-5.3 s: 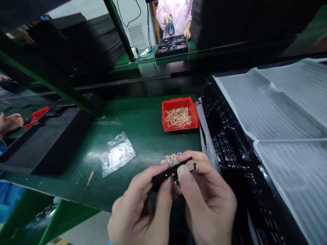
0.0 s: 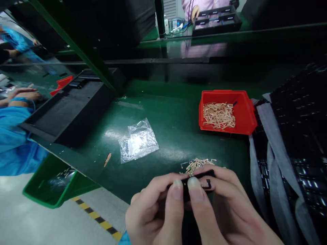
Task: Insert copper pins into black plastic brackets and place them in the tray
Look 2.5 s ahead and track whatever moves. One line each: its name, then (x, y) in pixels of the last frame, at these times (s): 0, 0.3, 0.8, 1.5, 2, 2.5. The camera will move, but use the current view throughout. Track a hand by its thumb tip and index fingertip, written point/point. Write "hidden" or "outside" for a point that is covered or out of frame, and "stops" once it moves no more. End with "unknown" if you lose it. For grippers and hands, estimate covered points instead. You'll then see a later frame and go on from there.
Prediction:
black plastic bracket: (190, 184) (183, 182) (187, 211) (204, 237) (215, 227) (202, 213)
left hand: (178, 178)/(189, 182) (159, 170)/(169, 177) (160, 191)/(170, 190) (185, 212)/(176, 205) (201, 213)/(187, 208) (184, 193)/(176, 198)
right hand: (194, 183)/(190, 186) (191, 187)/(209, 173) (203, 208)/(203, 214) (226, 239)/outside (229, 230)/outside (209, 219)/(219, 233)

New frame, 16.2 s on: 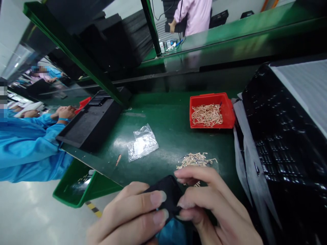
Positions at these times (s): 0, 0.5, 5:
black plastic bracket: (161, 199) (165, 198) outside
left hand: (148, 233)/(157, 213) (167, 223)/(167, 220) unknown
right hand: (181, 203)/(183, 213) (189, 203)/(181, 211) outside

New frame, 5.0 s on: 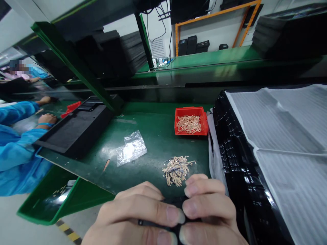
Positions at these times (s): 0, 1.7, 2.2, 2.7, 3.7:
black plastic bracket: (169, 214) (155, 205) (148, 193) (155, 206) (158, 203)
right hand: (155, 217)/(168, 221) (176, 203)/(172, 215) (158, 193)/(160, 202) (180, 194)/(173, 203) (187, 205)/(179, 204)

